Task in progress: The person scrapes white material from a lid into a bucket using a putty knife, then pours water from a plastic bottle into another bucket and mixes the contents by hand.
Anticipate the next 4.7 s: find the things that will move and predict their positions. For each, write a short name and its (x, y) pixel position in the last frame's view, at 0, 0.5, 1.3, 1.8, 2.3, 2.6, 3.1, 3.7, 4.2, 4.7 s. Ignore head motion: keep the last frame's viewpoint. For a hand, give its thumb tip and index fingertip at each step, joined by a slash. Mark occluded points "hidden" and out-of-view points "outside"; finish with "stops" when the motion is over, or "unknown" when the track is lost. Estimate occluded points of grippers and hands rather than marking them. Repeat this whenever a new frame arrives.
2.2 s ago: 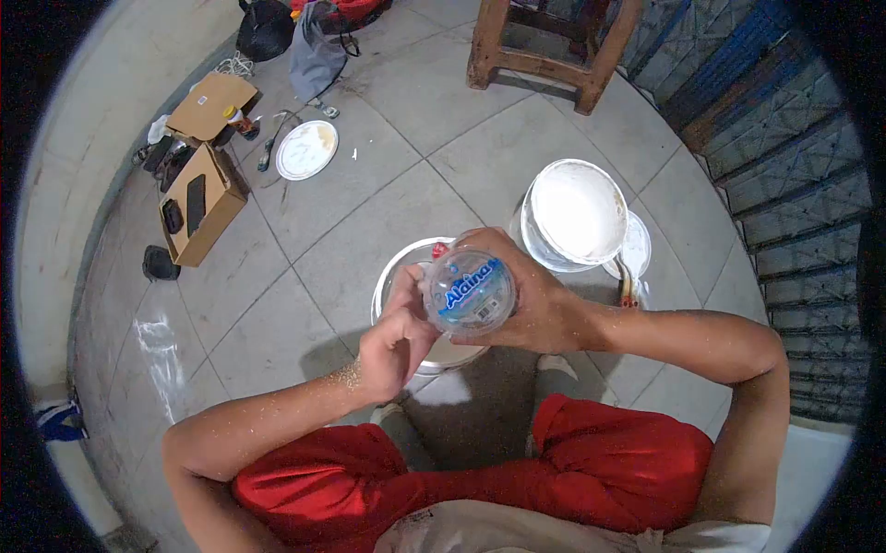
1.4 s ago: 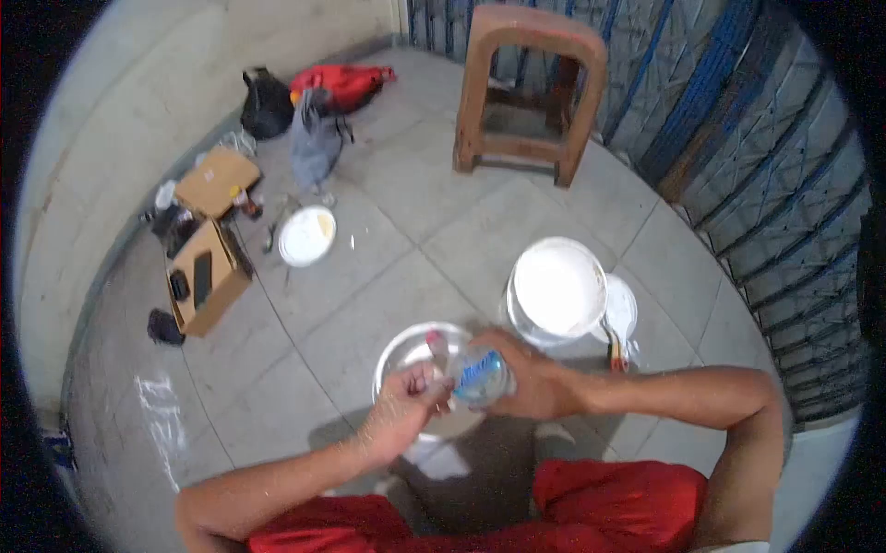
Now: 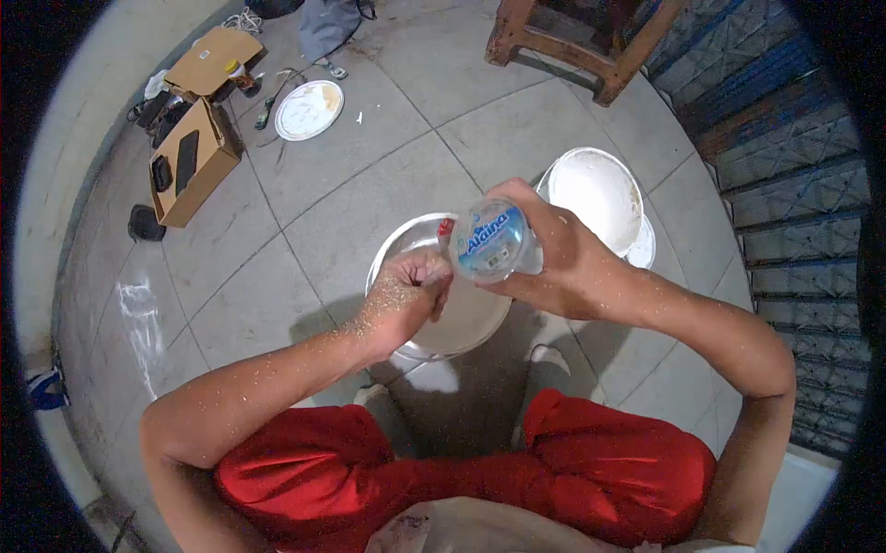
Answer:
clear plastic water cup with blue label: (493, 241) (495, 245) (467, 288) (465, 283) (461, 304) (497, 270) (499, 270) (515, 259) (435, 262) (410, 246)
left hand: (449, 258)/(448, 286) (441, 266)/(451, 275) (465, 289)/(460, 280) (470, 286)/(474, 277) (479, 311)/(478, 277) (460, 263)/(464, 270) (455, 257)/(449, 280) (483, 305)/(480, 237) (470, 300)/(446, 238) (434, 273)/(406, 213)
right hand: (492, 284)/(488, 204) (498, 286)/(494, 206) (489, 314)/(459, 238) (489, 311)/(450, 234) (489, 327)/(445, 251) (509, 311)/(488, 235) (512, 305)/(494, 232) (519, 313)/(482, 226) (475, 300)/(453, 241) (458, 263)/(457, 278)

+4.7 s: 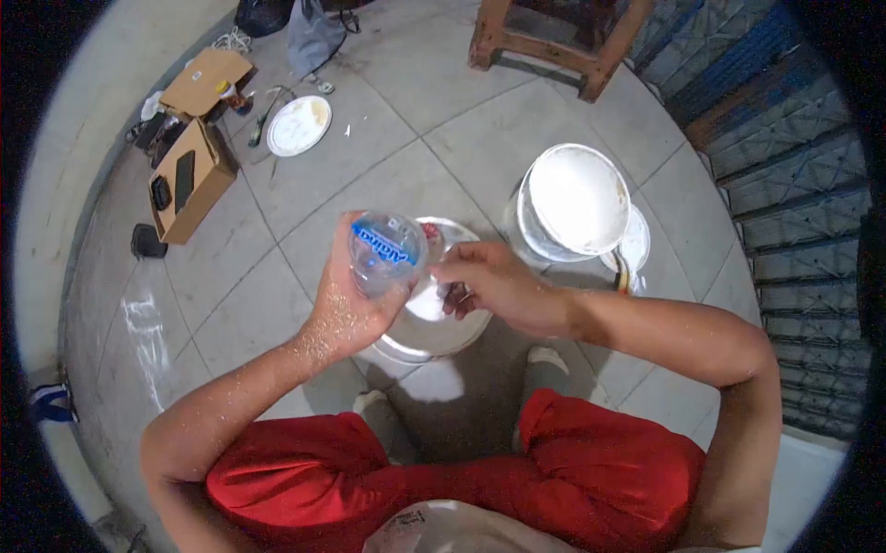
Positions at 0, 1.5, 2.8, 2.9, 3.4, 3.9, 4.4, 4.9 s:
clear plastic water cup with blue label: (386, 250) (387, 256) (382, 258) (384, 258) (385, 262) (384, 264) (382, 266) (390, 271)
left hand: (411, 275)/(381, 218) (387, 270)/(373, 209) (389, 265)/(368, 210) (396, 258)/(367, 207) (393, 258)/(371, 211) (390, 261)/(370, 213) (397, 271)/(361, 218) (385, 280)/(374, 222)
right hand: (435, 264)/(437, 279) (410, 276)/(411, 279) (411, 272)/(411, 272) (411, 280)/(409, 278) (408, 280)/(411, 282) (413, 280)/(414, 286) (421, 284)/(427, 294) (420, 287)/(409, 281)

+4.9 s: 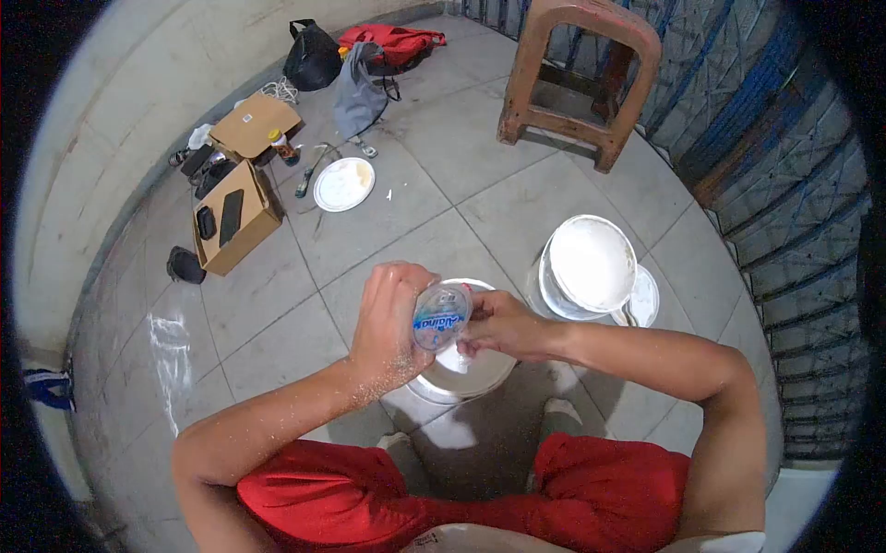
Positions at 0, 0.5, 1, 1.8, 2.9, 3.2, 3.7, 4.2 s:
right hand: (459, 334)/(449, 329) (458, 327)/(446, 317) (461, 315)/(455, 314) (453, 329)/(435, 308) (461, 341)/(446, 326) (462, 338)/(453, 322) (462, 328)/(458, 310) (457, 336)/(447, 306)

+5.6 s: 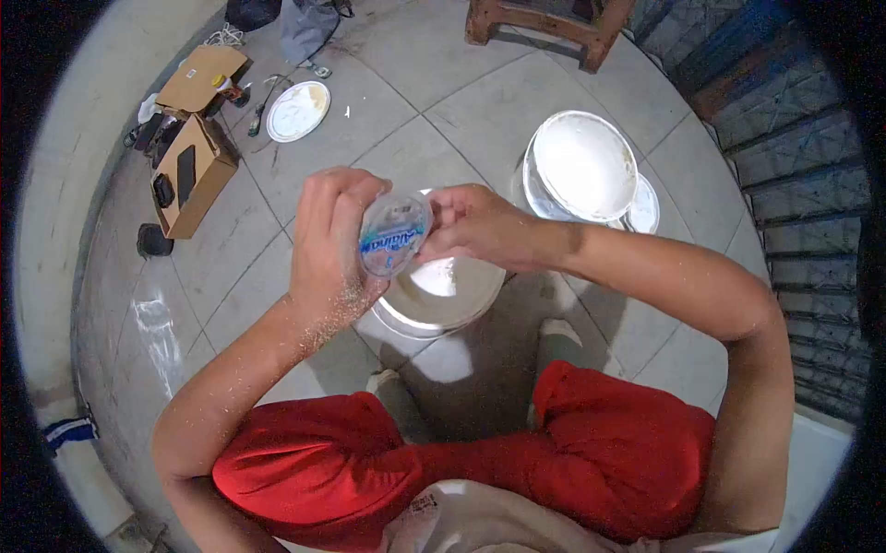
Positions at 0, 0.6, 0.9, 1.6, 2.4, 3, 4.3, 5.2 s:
left hand: (390, 245)/(384, 183) (386, 232)/(371, 176) (383, 231)/(373, 173) (376, 247)/(362, 178) (387, 238)/(378, 179) (384, 240)/(374, 175) (399, 247)/(377, 186) (389, 241)/(377, 184)
right hand: (430, 244)/(404, 225) (416, 241)/(413, 234) (409, 240)/(415, 242) (412, 251)/(412, 255) (416, 247)/(434, 260) (410, 242)/(408, 248) (407, 249)/(391, 247) (419, 241)/(419, 247)

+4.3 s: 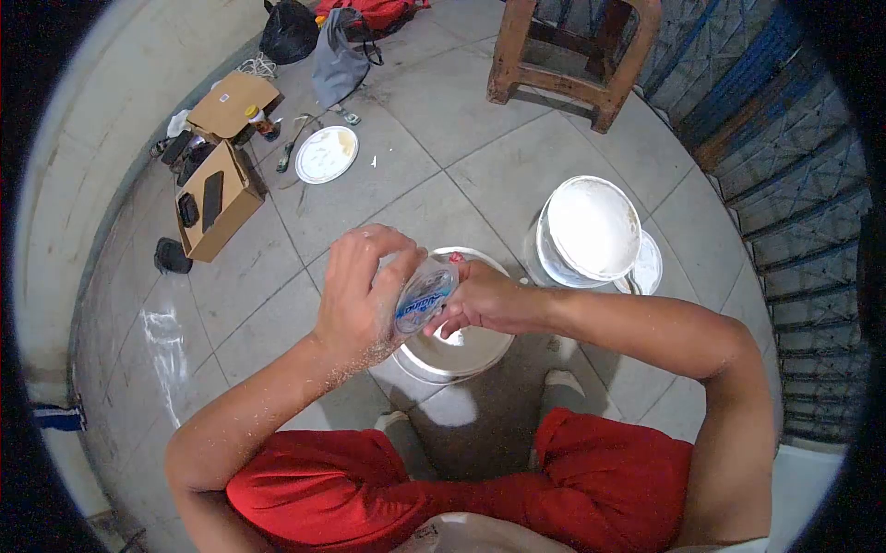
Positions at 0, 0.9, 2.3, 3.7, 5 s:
clear plastic water cup with blue label: (424, 293) (430, 289) (435, 293) (438, 292) (448, 299)
left hand: (431, 302)/(419, 250) (421, 296)/(418, 248) (421, 296)/(418, 248) (412, 286)/(425, 248) (420, 292)/(434, 256)
right hand: (434, 303)/(418, 300) (445, 297)/(444, 302) (433, 309)/(444, 306) (428, 300)/(426, 305) (431, 279)/(425, 285)

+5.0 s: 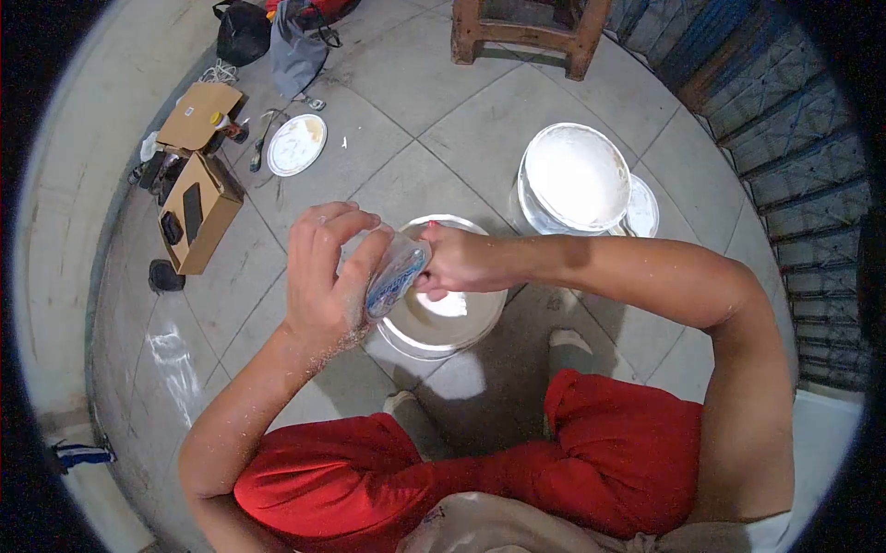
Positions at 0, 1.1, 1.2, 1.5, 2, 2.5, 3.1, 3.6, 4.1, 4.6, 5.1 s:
clear plastic water cup with blue label: (393, 274) (372, 269) (368, 265) (282, 226) (290, 225) (294, 251) (298, 259) stops
stirring tool with red handle tip: (432, 225) (432, 225) (432, 225) (432, 225) (432, 225) (427, 238) (423, 251) (421, 261) (415, 266) (410, 270) (415, 264)
left hand: (387, 269)/(388, 228) (379, 271)/(385, 233) (382, 268)/(386, 229) (354, 224)/(314, 188) (320, 230)/(295, 217) (316, 261)/(287, 246) (308, 325)/(284, 291) (377, 357)/(376, 348) (394, 355)/(398, 346) stops
right hand: (405, 252)/(400, 259) (415, 275)/(401, 271) (415, 281)/(405, 281) (434, 255)/(436, 252) (455, 234)/(441, 223) (445, 243)/(433, 227) (457, 281)/(452, 272) (448, 265)/(449, 263) (453, 301)/(460, 294) (443, 275)/(442, 275) (455, 278)/(448, 274)

